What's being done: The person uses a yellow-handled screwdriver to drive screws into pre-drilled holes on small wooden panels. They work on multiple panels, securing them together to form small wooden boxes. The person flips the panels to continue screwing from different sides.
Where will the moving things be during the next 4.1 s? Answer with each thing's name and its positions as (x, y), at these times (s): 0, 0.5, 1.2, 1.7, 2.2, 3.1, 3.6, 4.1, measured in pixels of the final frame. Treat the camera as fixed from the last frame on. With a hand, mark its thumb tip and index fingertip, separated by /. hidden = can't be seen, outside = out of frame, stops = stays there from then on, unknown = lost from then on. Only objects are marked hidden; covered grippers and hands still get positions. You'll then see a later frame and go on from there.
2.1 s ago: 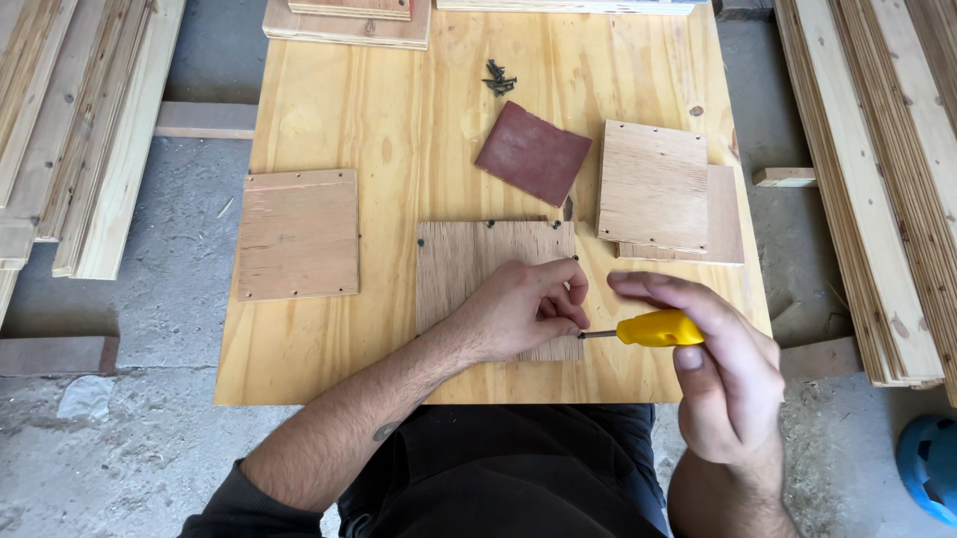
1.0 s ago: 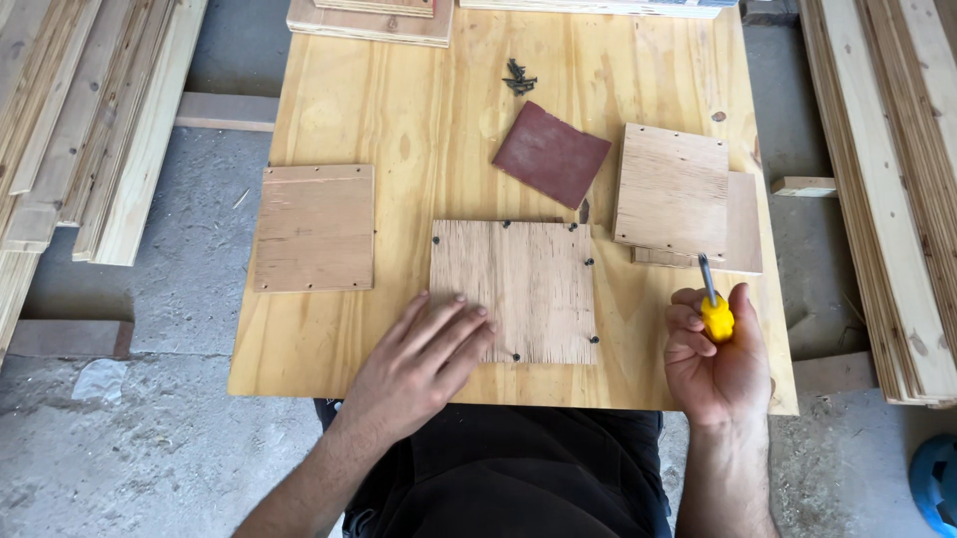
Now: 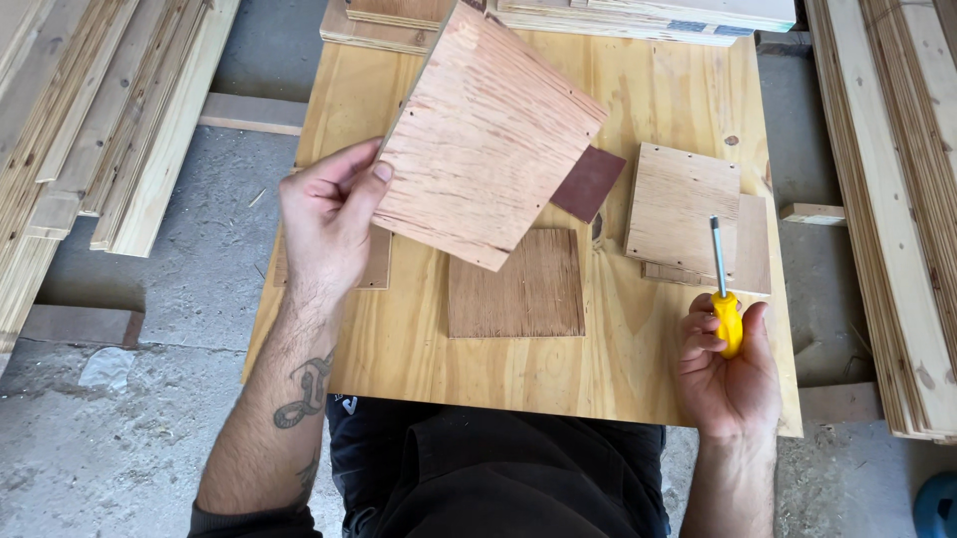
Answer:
yellow-handled screwdriver: (725, 303) (714, 305) (787, 278) (737, 295) (687, 278) (657, 292) (652, 309) (712, 221)
plywood panel with protruding screws: (487, 138) (489, 164) (526, 263) (526, 276) stops
left hand: (391, 164)/(391, 134) (393, 182)/(393, 155) (502, 326)/(506, 311) (483, 344)/(503, 329) (521, 313)/(547, 281) (523, 301)/(544, 281) stops
right hand: (762, 306)/(724, 296) (742, 313)/(721, 300) (845, 292)/(834, 275) (767, 304)/(811, 253) (701, 289)/(736, 245) (697, 297)/(662, 262) (692, 324)/(658, 289) (756, 210)/(767, 174)

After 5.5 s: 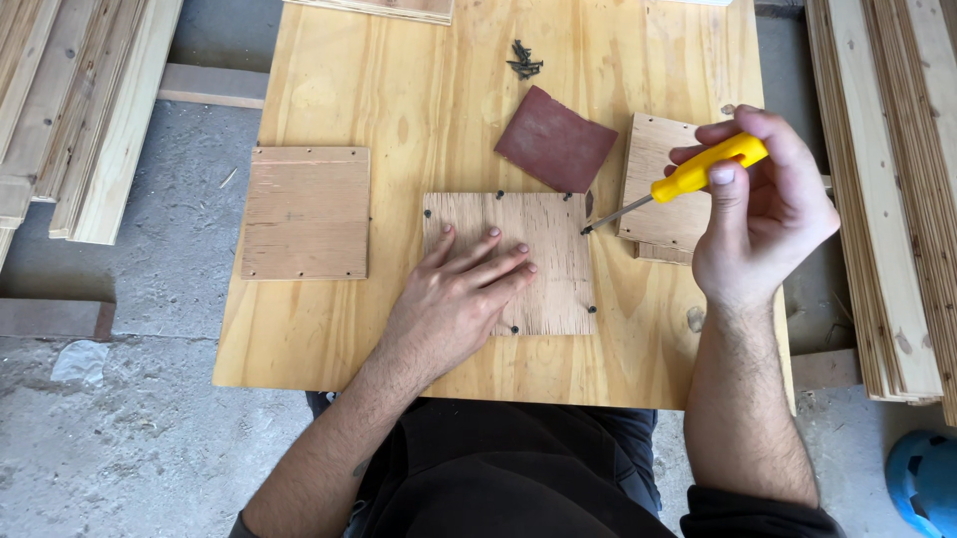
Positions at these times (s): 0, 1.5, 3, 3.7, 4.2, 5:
yellow-handled screwdriver: (682, 182) (669, 124) (621, 143) (628, 138) (637, 138) (586, 123)
right hand: (724, 164)/(737, 118) (705, 98)/(728, 46) (630, 123)/(613, 88) (592, 143)/(649, 88) (614, 146)/(658, 87) (612, 80)/(622, 43)

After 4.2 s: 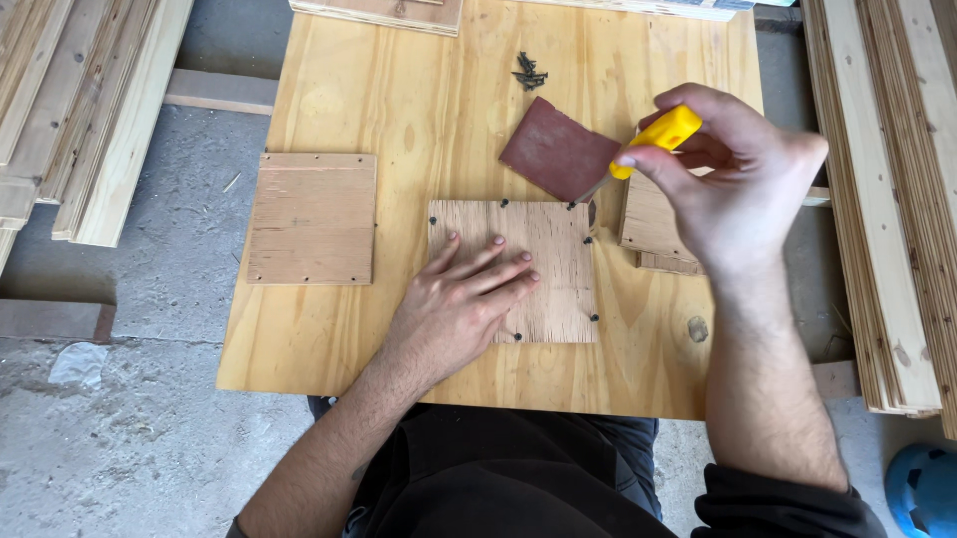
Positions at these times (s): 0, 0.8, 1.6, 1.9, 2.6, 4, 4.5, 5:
yellow-handled screwdriver: (639, 151) (589, 136) (539, 140) (543, 146) (466, 151) (429, 165) (430, 153) (455, 173)
left hand: (505, 303)/(535, 276) (504, 304)/(534, 276) (504, 300)/(532, 277) (501, 322)/(533, 277) (463, 337)/(487, 313) (460, 337)/(482, 315) (459, 338)/(483, 315) (483, 349)/(476, 315)
right hand: (616, 159)/(659, 102) (614, 95)/(624, 59) (506, 130)/(552, 84) (539, 150)/(550, 51) (466, 156)/(470, 87) (434, 171)/(411, 141) (437, 168)/(414, 99) (456, 192)/(472, 135)

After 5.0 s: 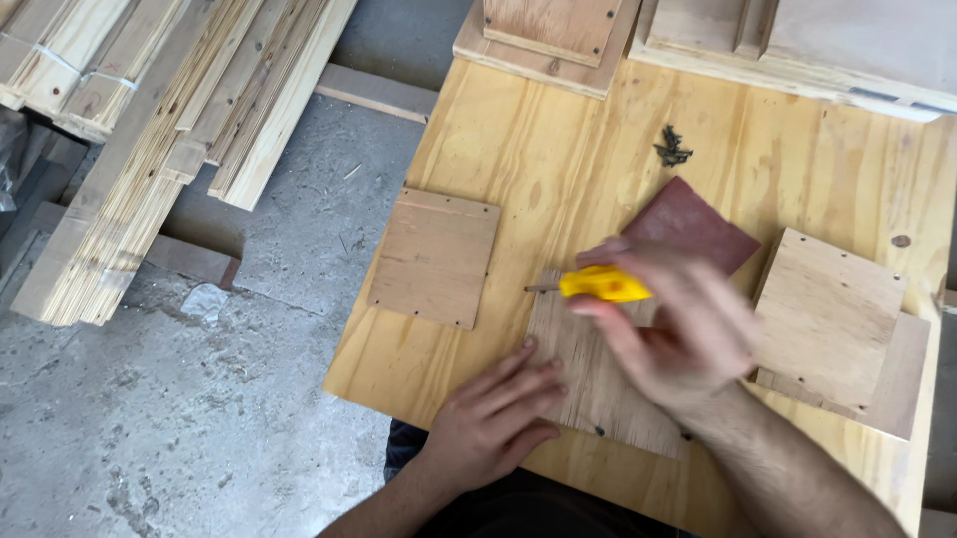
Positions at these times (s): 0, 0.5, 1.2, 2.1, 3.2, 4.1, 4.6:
yellow-handled screwdriver: (586, 285) (546, 338) (520, 373) (519, 401) (694, 420) (651, 470) (650, 501)
left hand: (561, 427)/(563, 393) (553, 422)/(517, 358) (552, 420)/(519, 357) (549, 415)/(516, 356) (559, 415)/(533, 361) (589, 421)/(587, 401) (583, 425)/(581, 406)
right hand: (582, 301)/(613, 255) (525, 354)/(539, 280) (518, 404)/(481, 374) (500, 443)/(505, 383) (720, 421)/(742, 367) (626, 504)/(626, 476) (682, 532)/(630, 496)

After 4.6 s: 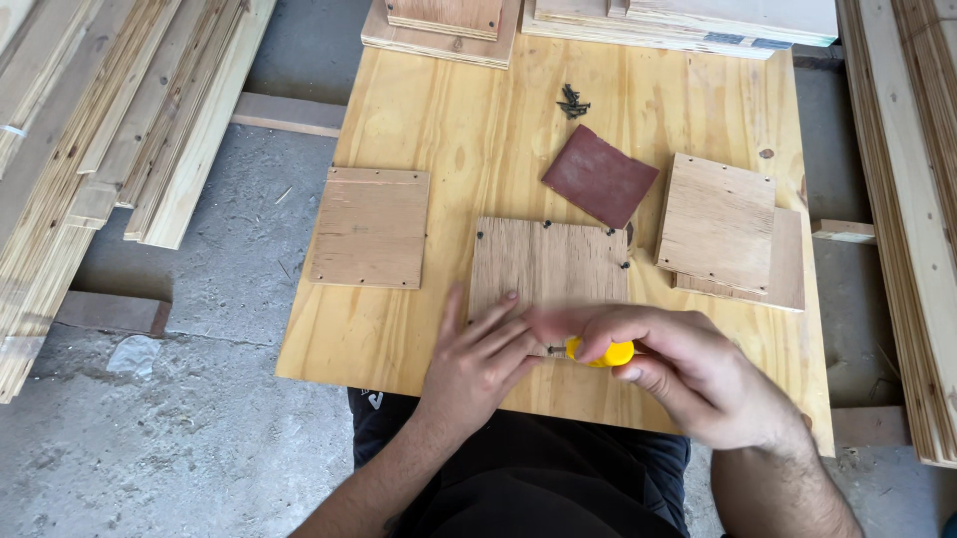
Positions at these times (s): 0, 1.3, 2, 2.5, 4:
yellow-handled screwdriver: (592, 351) (591, 342) (611, 375) (720, 346) (657, 352)
left hand: (540, 358)/(534, 338) (526, 351)/(538, 328) (525, 354)/(536, 329) (521, 362)/(544, 335) (487, 306)/(484, 291)
right hand: (622, 364)/(576, 355) (606, 351)/(576, 318) (625, 383)/(570, 363) (831, 326)/(844, 330) (623, 340)/(625, 291)

